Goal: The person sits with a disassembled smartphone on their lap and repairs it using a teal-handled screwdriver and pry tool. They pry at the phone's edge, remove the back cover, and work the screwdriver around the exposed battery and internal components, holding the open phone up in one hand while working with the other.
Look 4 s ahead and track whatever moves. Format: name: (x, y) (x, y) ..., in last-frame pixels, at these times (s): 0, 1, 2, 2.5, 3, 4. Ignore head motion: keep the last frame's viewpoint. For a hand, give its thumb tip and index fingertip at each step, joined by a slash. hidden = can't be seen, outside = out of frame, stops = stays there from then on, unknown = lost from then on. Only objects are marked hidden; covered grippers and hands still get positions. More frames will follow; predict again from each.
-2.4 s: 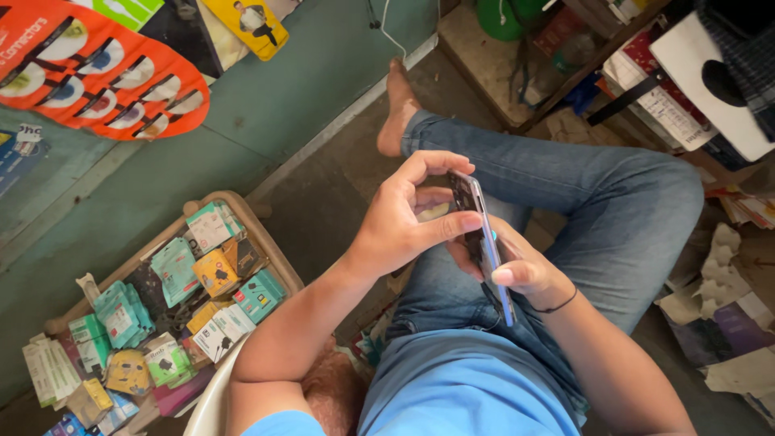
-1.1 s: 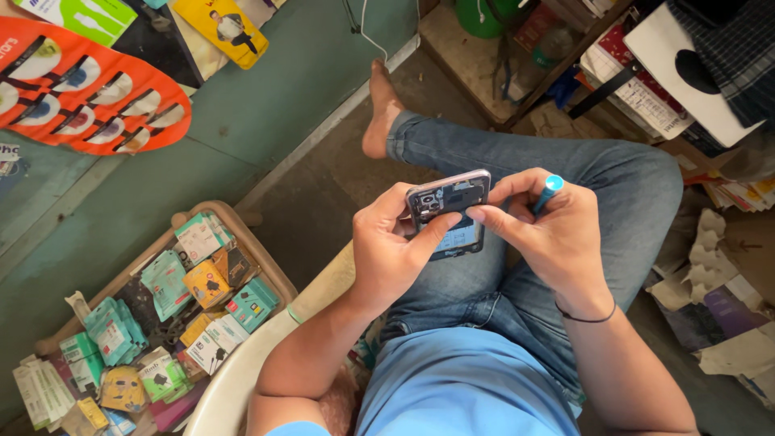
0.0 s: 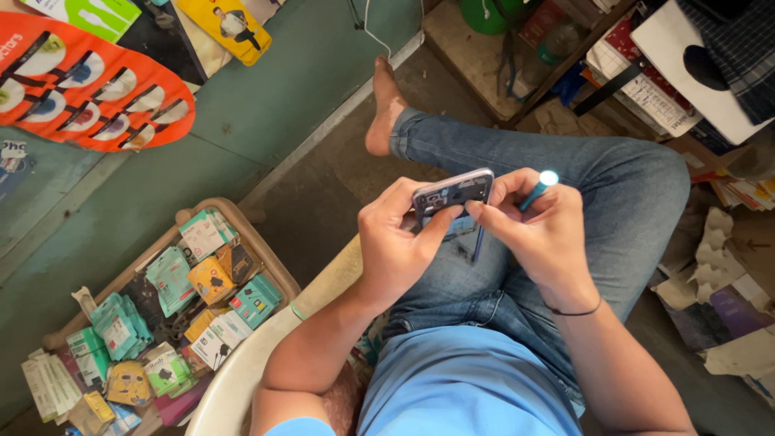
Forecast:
opened smartphone: (453, 203) (458, 221) (472, 236) (472, 244) (468, 268) (475, 290)
phone housing frame: (453, 201) (459, 219) (472, 236) (472, 244) (468, 268) (475, 290)
teal-handled screwdriver: (536, 194) (551, 165) (490, 181) (479, 185) (468, 211) (465, 224)
left hand: (457, 209)/(445, 194) (464, 217)/(453, 204) (477, 228)/(468, 215) (480, 234)/(470, 218) (475, 262)/(467, 246) (485, 285)/(476, 262)
right hand: (474, 209)/(490, 201) (484, 200)/(501, 183) (483, 212)/(493, 177) (482, 217)/(488, 187) (474, 247)/(482, 222) (472, 257)/(472, 235)

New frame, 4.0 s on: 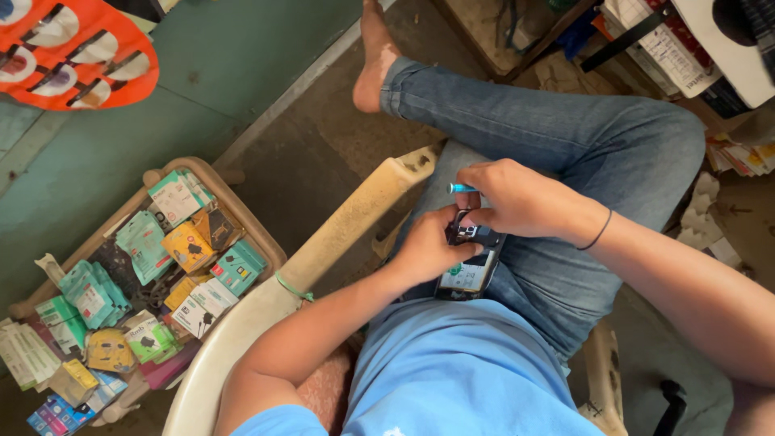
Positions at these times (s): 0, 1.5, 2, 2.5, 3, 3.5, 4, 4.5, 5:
opened smartphone: (470, 257) (456, 198) (451, 196) (450, 198) (449, 192) (445, 183) stops
phone housing frame: (470, 257) (453, 198) (452, 196) (455, 196) (449, 192) (446, 183) stops
teal-handled screwdriver: (463, 189) (482, 225) (476, 229) (468, 224) (466, 228) (471, 236) (467, 228) (455, 229) (464, 218)
left hand: (480, 252)/(471, 228) (437, 178)/(451, 175) (443, 182)/(445, 171) (447, 183)/(443, 170) (440, 179)/(443, 170) (431, 169)/(437, 159) (434, 169)/(434, 157) stops
right hand: (469, 224)/(470, 200) (459, 225)/(464, 207) (459, 224)/(456, 203) (455, 232)/(459, 206) (452, 225)/(455, 200) (457, 221)/(457, 205) (457, 226)/(456, 206) (450, 229)/(458, 213) (456, 228)/(450, 193)

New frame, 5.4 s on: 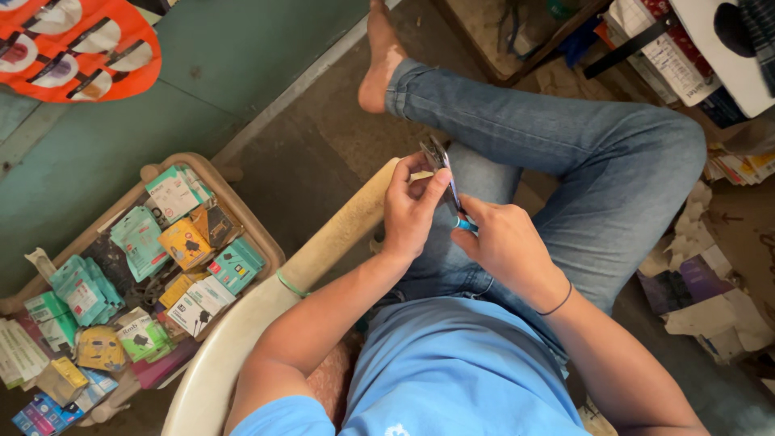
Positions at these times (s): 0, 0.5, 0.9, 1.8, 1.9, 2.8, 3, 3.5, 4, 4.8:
opened smartphone: (447, 184) (449, 189) (448, 181) (451, 201) (452, 203) (454, 221) (457, 223) (454, 231) (436, 166) (403, 152)
phone housing frame: (452, 184) (449, 189) (441, 183) (447, 203) (449, 205) (449, 223) (451, 225) (450, 233) (433, 167) (437, 142)
teal-handled screwdriver: (466, 225) (496, 218) (458, 231) (429, 193) (428, 194) (433, 211) (433, 211) (433, 229) (483, 144) (494, 224)
left hand: (442, 177)/(433, 159) (423, 153)/(436, 153) (434, 132)/(455, 136) (438, 121)/(469, 145) (453, 140)/(474, 145) (464, 147)/(484, 161) (466, 150)/(487, 160) (484, 131)/(506, 120) (416, 103)/(478, 118) (337, 105)/(431, 70)
right hand: (455, 234)/(459, 209) (468, 212)/(465, 183) (474, 207)/(439, 198) (448, 188)/(415, 170) (450, 197)/(412, 175) (479, 205)/(439, 180) (480, 212)/(435, 188) (451, 200)/(431, 194) (470, 161)/(462, 119) (444, 228)/(481, 175)

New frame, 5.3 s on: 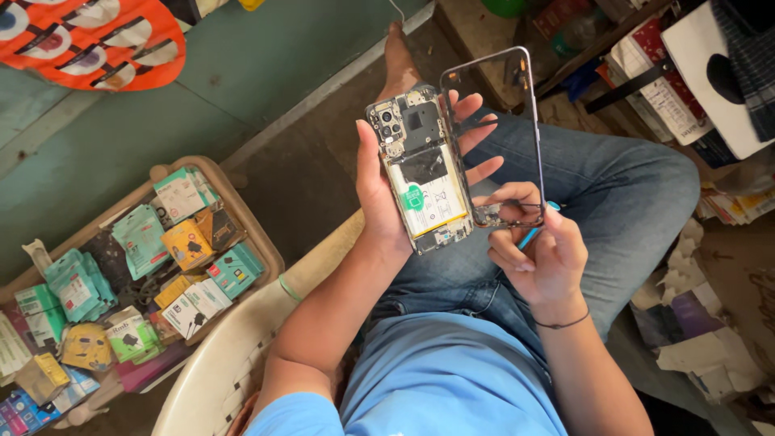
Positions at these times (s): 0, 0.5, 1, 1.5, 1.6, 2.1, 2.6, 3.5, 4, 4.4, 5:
opened smartphone: (419, 170) (412, 170) (407, 168) (385, 159) (383, 158) (381, 165) (385, 168) (391, 172) (395, 175) stops
phone housing frame: (493, 139) (493, 139) (511, 134) (504, 164) (481, 182) (459, 224) (449, 232) stops
teal-handled screwdriver: (535, 230) (560, 219) (576, 225) (582, 235) (557, 241) (521, 256) (565, 267) (537, 251) (565, 281) (540, 308) (542, 299)
small phone speaker module: (436, 239) (430, 239) (425, 237) (411, 234) (410, 235) (409, 248) (410, 253) (410, 258) (410, 262) stops
left hand: (353, 120)/(451, 97) (344, 121)/(442, 96) (334, 117)/(436, 94) (302, 114)/(408, 81) (298, 115)/(407, 81) (292, 122)/(410, 73) (296, 123)/(414, 78) (306, 118)/(423, 85) (311, 119)/(434, 89) (311, 121)/(440, 91) (312, 118)/(443, 90)
right hand: (552, 209)/(502, 198) (539, 199)/(510, 200) (534, 205)/(511, 199) (537, 223)/(521, 221) (519, 234)/(507, 230) (487, 259)/(491, 244) (546, 253)/(534, 253) (556, 239)/(543, 240) (542, 279)/(569, 269) (509, 294)/(531, 287) (514, 286)/(539, 281)

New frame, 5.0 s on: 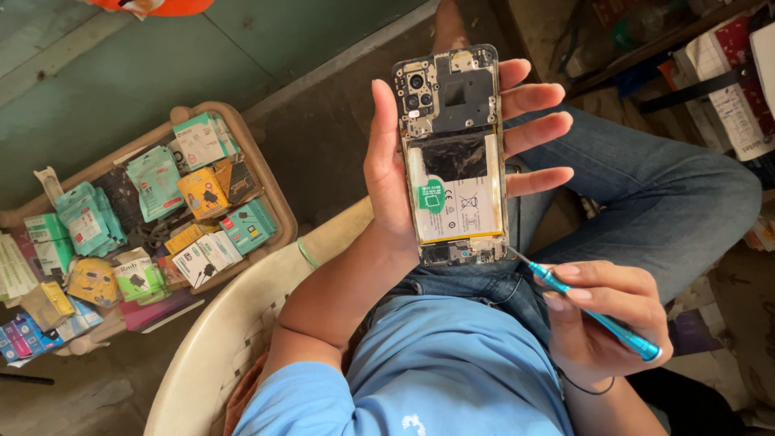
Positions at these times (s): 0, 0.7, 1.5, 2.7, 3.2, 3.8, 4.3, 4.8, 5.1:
opened smartphone: (453, 155) (452, 156) (458, 159) (446, 155) (436, 151) (415, 134) (396, 134) (379, 142) (377, 145)
teal-handled screwdriver: (586, 305) (567, 329) (571, 305) (567, 282) (570, 273) (515, 256) (501, 257) (495, 257) (498, 235)
small phone speaker module: (452, 252) (455, 249) (462, 246) (457, 233) (454, 221) (433, 200) (413, 202) (394, 210) (390, 213)
left hand: (371, 76)/(522, 64) (375, 82)/(514, 69) (381, 86)/(500, 77) (364, 96)/(467, 85) (354, 89)/(451, 76) (337, 71)/(429, 61) (321, 71)/(409, 65) (303, 75)/(392, 71) (298, 78)/(386, 74)
right hand: (556, 287)/(586, 286) (530, 313)/(543, 300) (549, 300)/(551, 286) (546, 279)/(550, 262) (544, 268)/(553, 248) (486, 246)/(489, 235) (465, 249)/(474, 232) (462, 247)/(467, 232) (476, 232)/(474, 225)

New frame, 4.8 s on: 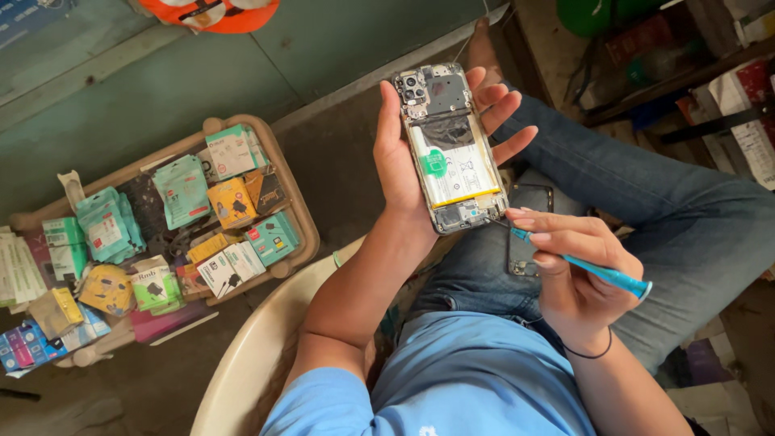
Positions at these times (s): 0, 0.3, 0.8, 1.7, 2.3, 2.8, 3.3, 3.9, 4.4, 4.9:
opened smartphone: (451, 149) (448, 152) (451, 153) (457, 158) (462, 161) (474, 169) (480, 174) (481, 175) stops
teal-handled screwdriver: (575, 258) (571, 239) (560, 224) (560, 224) (533, 258) (530, 258) (539, 251) (527, 224) (712, 233) (644, 249)
small phone speaker module: (460, 214) (457, 217) (461, 219) (469, 224) (473, 230) (483, 240) (488, 237) (481, 230) stops
left hand: (380, 84)/(474, 82) (376, 86)/(469, 85) (381, 89)/(473, 86) (390, 93)/(483, 86) (396, 93)/(492, 94) (407, 101)/(507, 102) (417, 102)/(516, 111) (416, 102)/(522, 108) (417, 107)/(522, 117) (420, 111)/(517, 122)
right hand: (541, 247)/(544, 234) (550, 235)/(544, 229) (561, 221)/(544, 214) (566, 221)/(544, 216) (521, 242)/(521, 217) (531, 245)/(506, 219) (538, 229)/(524, 214) (521, 225)/(517, 208) (622, 201)/(605, 205) (654, 239)/(622, 244)

